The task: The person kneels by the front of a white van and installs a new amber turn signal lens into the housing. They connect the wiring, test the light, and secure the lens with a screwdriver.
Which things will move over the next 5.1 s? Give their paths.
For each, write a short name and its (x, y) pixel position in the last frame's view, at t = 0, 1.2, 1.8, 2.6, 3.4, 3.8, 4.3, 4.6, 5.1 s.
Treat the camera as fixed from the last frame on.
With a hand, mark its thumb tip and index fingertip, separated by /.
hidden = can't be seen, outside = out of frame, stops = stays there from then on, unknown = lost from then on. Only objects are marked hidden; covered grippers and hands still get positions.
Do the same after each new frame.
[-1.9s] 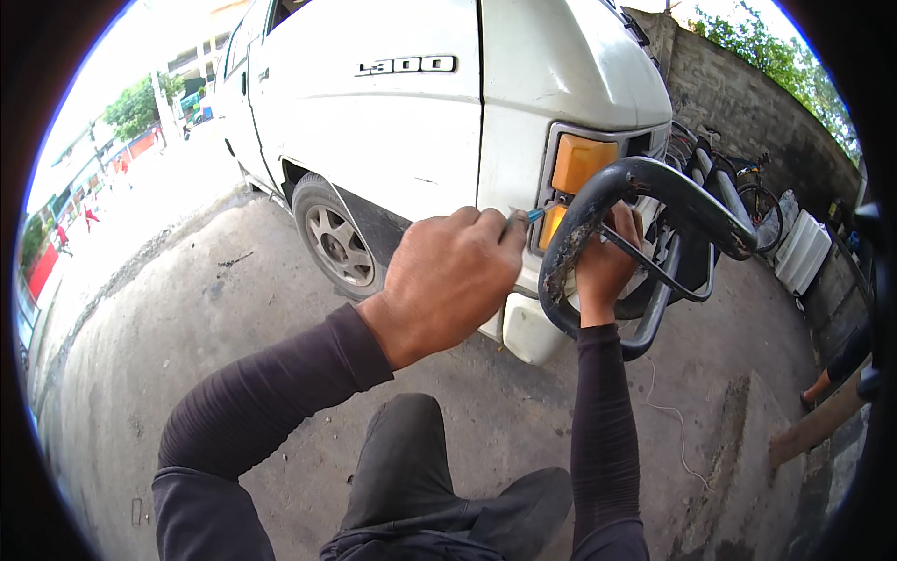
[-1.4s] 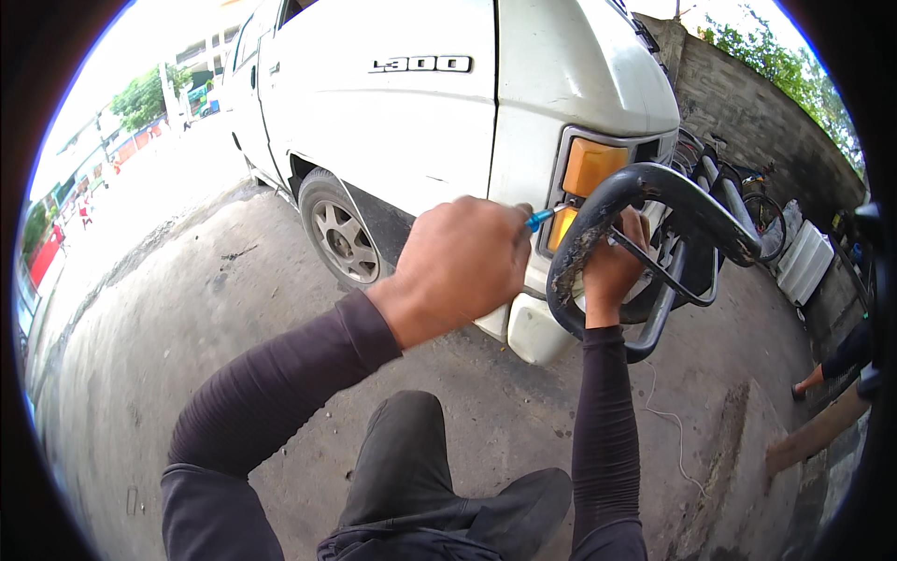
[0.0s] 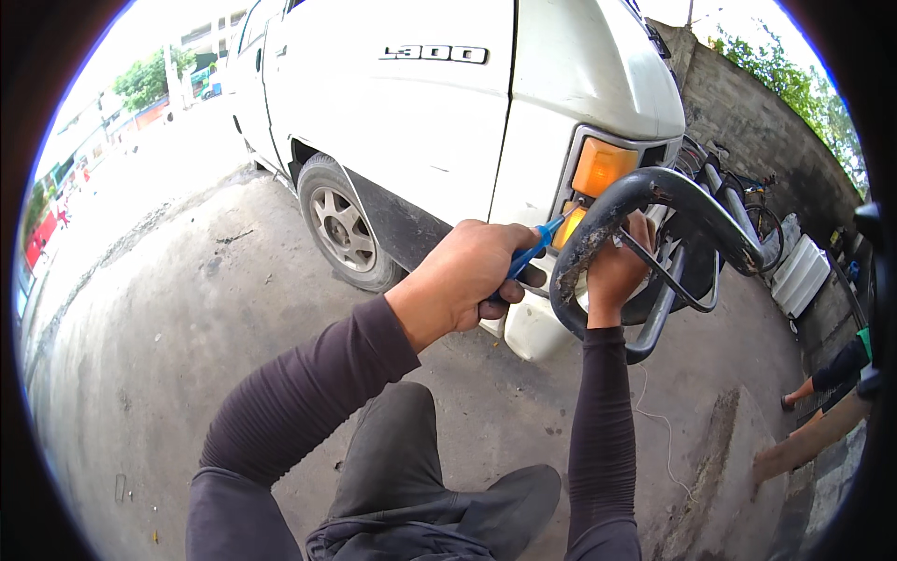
blue-handled screwdriver: (537, 244) hidden (548, 229) hidden (533, 233) (539, 230) (545, 238) (555, 221) (530, 238)
left hand: (529, 244)/(523, 237) (527, 250)/(528, 220) (533, 239)/(534, 217) (533, 257)/(544, 224) (540, 233)/(539, 205) (538, 237)/(540, 205) (549, 229)/(554, 244) (547, 236)/(549, 239) (532, 224)/(541, 229)

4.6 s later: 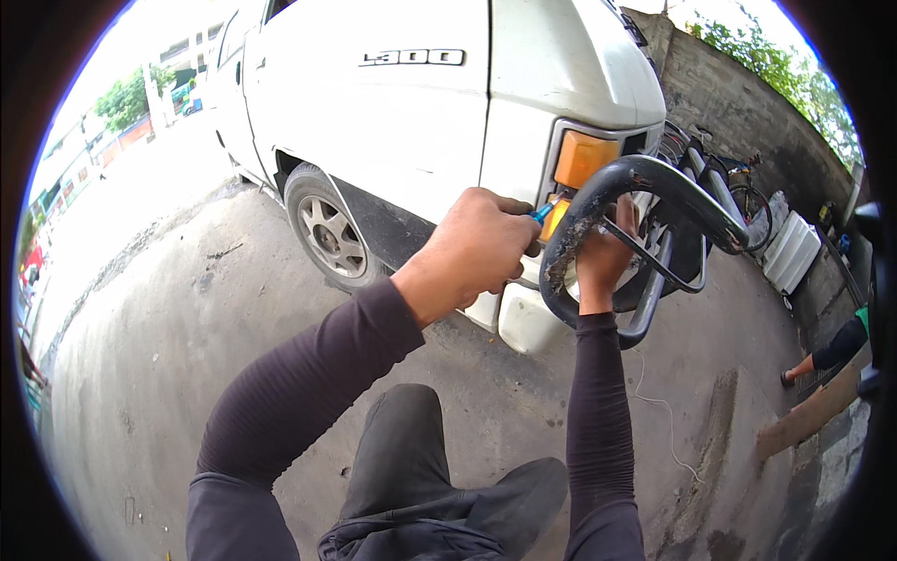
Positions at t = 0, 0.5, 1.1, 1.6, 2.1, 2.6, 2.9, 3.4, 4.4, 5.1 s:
blue-handled screwdriver: (540, 215) (516, 233) (532, 218) (528, 221) (532, 222) (465, 261) (433, 327) (472, 408) outside (752, 394)
test light probe with wire: hidden hidden (632, 468) hidden hidden hidden hidden hidden (572, 494) (736, 407)
left hand: (532, 229)/(535, 232) (517, 218)/(526, 223) (530, 237)/(521, 228) (526, 238)/(518, 220) (530, 243)/(520, 221) (453, 284)/(453, 254) (423, 342)/(429, 316) (464, 414)/(475, 401) (580, 484)/(580, 479) (680, 311)/(666, 306)
right hand: (578, 206)/(609, 183) (573, 202)/(599, 177) (563, 194)/(604, 160) (562, 198)/(604, 165) (564, 197)/(603, 165) (567, 200)/(608, 172) (593, 213)/(609, 188) (584, 307)/(605, 282) (567, 555)/(556, 554) (745, 383)/(743, 390)

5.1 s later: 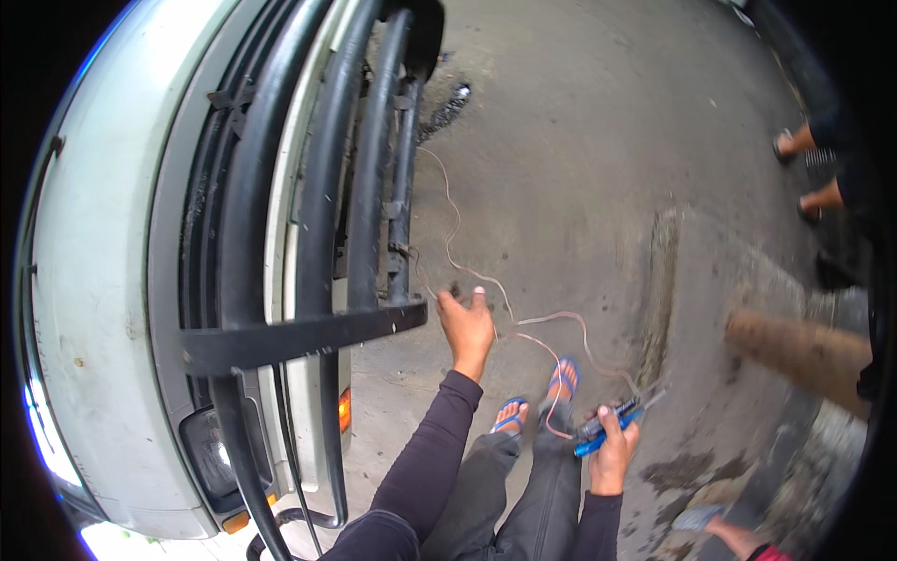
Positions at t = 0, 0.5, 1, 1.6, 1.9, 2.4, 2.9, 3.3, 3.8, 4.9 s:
blue-handled screwdriver: (617, 426) (689, 220) (640, 49) outside outside outside (404, 13) outside outside outside
test light probe with wire: (603, 419) (675, 257) (663, 134) outside outside outside (399, 16) stops
left hand: (479, 290)/(456, 288) (403, 266)/(415, 281) (510, 218)/(517, 227) outside outside outside (389, 22)/(386, 32) outside outside outside
right hand: (605, 409)/(608, 407) (662, 219)/(666, 216) (617, 53)/(623, 62) outside outside outside (404, 13)/(408, 14) outside outside outside

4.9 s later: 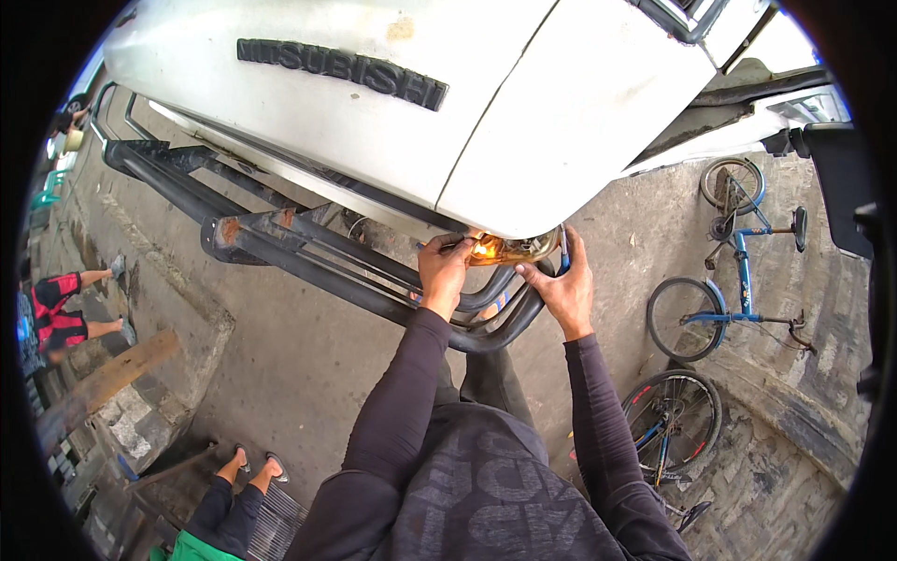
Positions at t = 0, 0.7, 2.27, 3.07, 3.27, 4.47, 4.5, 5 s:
blue-handled screwdriver: (565, 258) (566, 261) (564, 258) (595, 288) (543, 282) (495, 284) stops
amber turn signal lens: (507, 251) (512, 256) (523, 257) (529, 242) (529, 242) (529, 225) (527, 223) (512, 234)
left hand: (469, 240)/(465, 238) (478, 241)/(466, 235) (493, 244)/(462, 225) (454, 284)/(443, 257) (401, 325)/(389, 317) (485, 236)/(479, 217) (484, 234)/(477, 216) (491, 238)/(474, 227)
right hand: (514, 270)/(567, 226) (521, 271)/(563, 228) (518, 273)/(563, 226) (565, 277)/(583, 261) (528, 288)/(533, 283) (536, 220)/(536, 191) (535, 220)/(535, 191) (537, 209)/(532, 195)

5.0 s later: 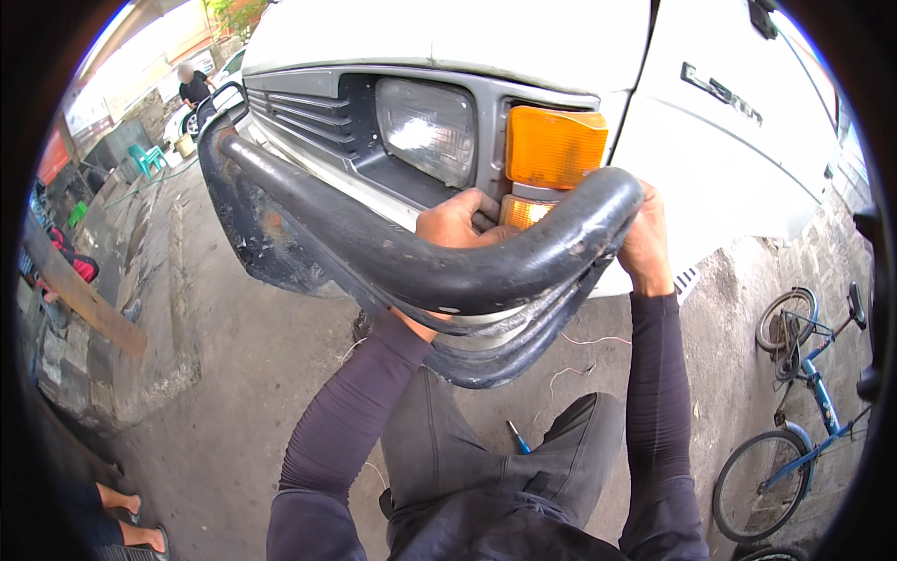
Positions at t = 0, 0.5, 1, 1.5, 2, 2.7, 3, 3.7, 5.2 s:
amber turn signal lens: (551, 165) (549, 156) (548, 159) (551, 170) (562, 172) (570, 168) (566, 168) (579, 168) (576, 169)
left hand: (521, 233)/(498, 219) (506, 226)/(491, 216) (508, 219)/(485, 209) (512, 210)/(496, 206) (535, 218)/(502, 201) (529, 204)/(521, 147) (533, 195)/(517, 152) (544, 189)/(523, 159) (540, 220)/(501, 191)
right hand: (590, 192)/(581, 176) (590, 189)/(583, 167) (583, 189)/(579, 179) (592, 194)/(591, 193) (611, 201)/(606, 197) (620, 203)/(614, 199) (618, 206)/(612, 199) (626, 208)/(625, 202) (628, 211)/(629, 192)

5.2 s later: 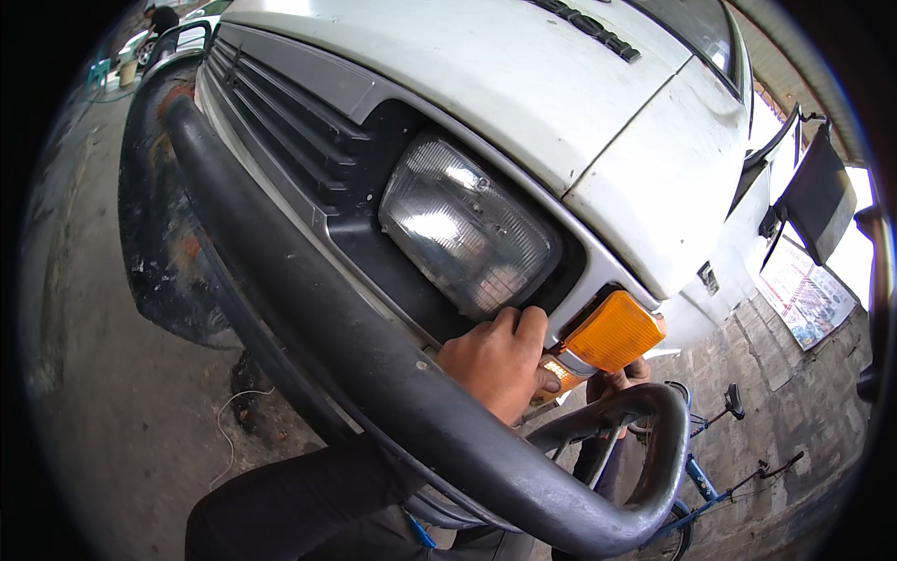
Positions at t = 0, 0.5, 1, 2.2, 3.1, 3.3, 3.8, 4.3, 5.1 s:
amber turn signal lens: (603, 341) (566, 334) (544, 311) (526, 357) (531, 358) (534, 347) (543, 336) (548, 307) (582, 333)
left hand: (552, 379)/(525, 342) (528, 379)/(507, 365) (538, 385)/(529, 300) (467, 343)/(371, 264) (560, 350)/(430, 246) (517, 328)/(451, 239) (516, 331)/(536, 233) (555, 366)/(532, 226) (572, 367)/(575, 251)
right hand: (610, 370)/(611, 349) (564, 375)/(557, 358) (540, 380)/(540, 367) (536, 409)/(555, 385) (528, 416)/(548, 388) (535, 409)/(561, 379) (530, 400)/(551, 377) (513, 393)/(548, 364) (575, 374)/(572, 352)

